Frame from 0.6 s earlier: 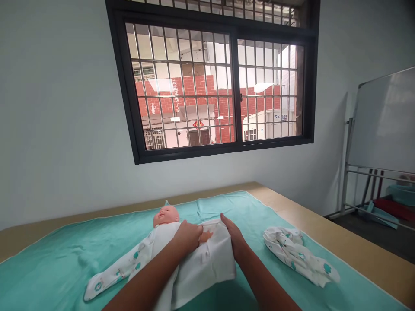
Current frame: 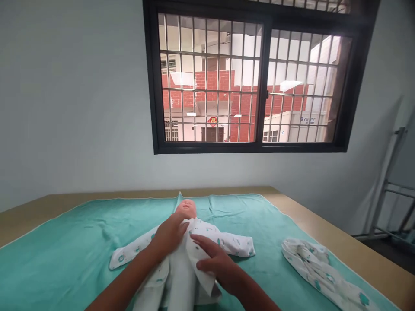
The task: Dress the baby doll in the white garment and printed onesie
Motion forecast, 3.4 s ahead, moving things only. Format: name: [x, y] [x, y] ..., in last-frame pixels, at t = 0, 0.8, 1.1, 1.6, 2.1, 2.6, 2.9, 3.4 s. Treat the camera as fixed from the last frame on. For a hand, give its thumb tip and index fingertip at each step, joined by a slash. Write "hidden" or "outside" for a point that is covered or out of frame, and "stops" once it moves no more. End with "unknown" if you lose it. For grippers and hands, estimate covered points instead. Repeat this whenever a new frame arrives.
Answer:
white printed baby shirt: [193, 246] [184, 249] [182, 247] [182, 245] [185, 266] stops
white printed baby pants: [324, 274] [324, 274] [324, 274] [324, 274] [292, 252] [183, 239] [170, 234] [155, 246]
left hand: [187, 222]/[191, 221] [154, 275]/[154, 279] [161, 282]/[159, 289] [160, 283]/[164, 279] [160, 294]/[167, 287] [155, 264]/[160, 245] [142, 250]/[152, 257] [131, 251]/[133, 268]
right hand: [201, 266]/[192, 237] [185, 249]/[187, 231] [180, 226]/[179, 220] [261, 254]/[254, 244] [298, 252]/[302, 261] [206, 227]/[194, 224] [188, 245]/[197, 220] [176, 249]/[169, 252]

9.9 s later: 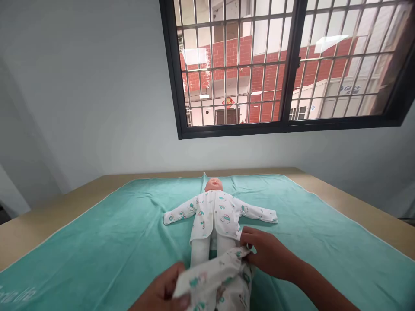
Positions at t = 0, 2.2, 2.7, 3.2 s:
white printed baby pants: [217, 278] hidden [195, 243] [200, 258]

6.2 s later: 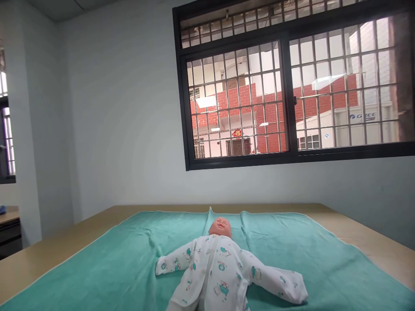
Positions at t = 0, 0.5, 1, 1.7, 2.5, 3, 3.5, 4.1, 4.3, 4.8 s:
white printed baby shirt: [214, 272] [214, 272] [214, 272] [235, 272] [239, 264] [229, 254] stops

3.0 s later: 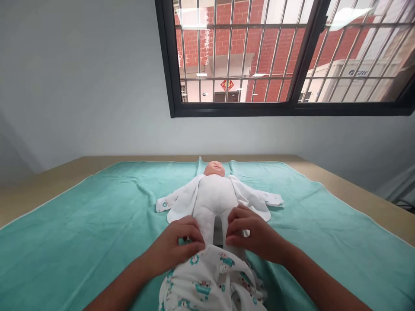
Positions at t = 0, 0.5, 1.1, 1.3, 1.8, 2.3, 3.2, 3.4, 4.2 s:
white printed baby pants: [211, 281] [210, 282] [217, 273] [218, 267] [220, 259] [213, 228] [214, 228] [213, 228] [217, 235]
left hand: [204, 242]/[203, 246] [205, 234]/[203, 240] [194, 220]/[195, 223] [195, 238]/[200, 219] [198, 227]/[203, 212] [196, 202]/[195, 200] [201, 211]/[200, 203] [201, 207]/[197, 205] [200, 207]/[197, 204]
right hand: [228, 238]/[231, 241] [222, 238]/[231, 240] [253, 241]/[253, 237] [249, 232]/[247, 226] [241, 215]/[228, 204] [227, 188]/[228, 189] [237, 209]/[234, 205] [235, 205]/[238, 204] [234, 197]/[239, 199]

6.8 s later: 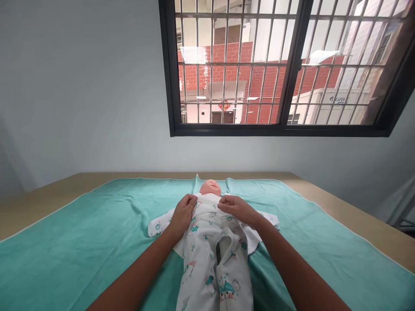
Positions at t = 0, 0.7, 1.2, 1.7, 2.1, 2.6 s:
white printed baby pants: [215, 254] [215, 246] [214, 245] [216, 245] [218, 241] [221, 242]
left hand: [196, 196]/[197, 204] [197, 212]/[190, 217] [193, 210]/[192, 216] [203, 221]/[200, 218] [198, 224]/[201, 213] [205, 230]/[205, 215]
right hand: [220, 206]/[223, 210] [226, 204]/[229, 209] [229, 208]/[233, 216] [232, 224]/[234, 219] [227, 214]/[233, 213] [228, 218]/[229, 215]

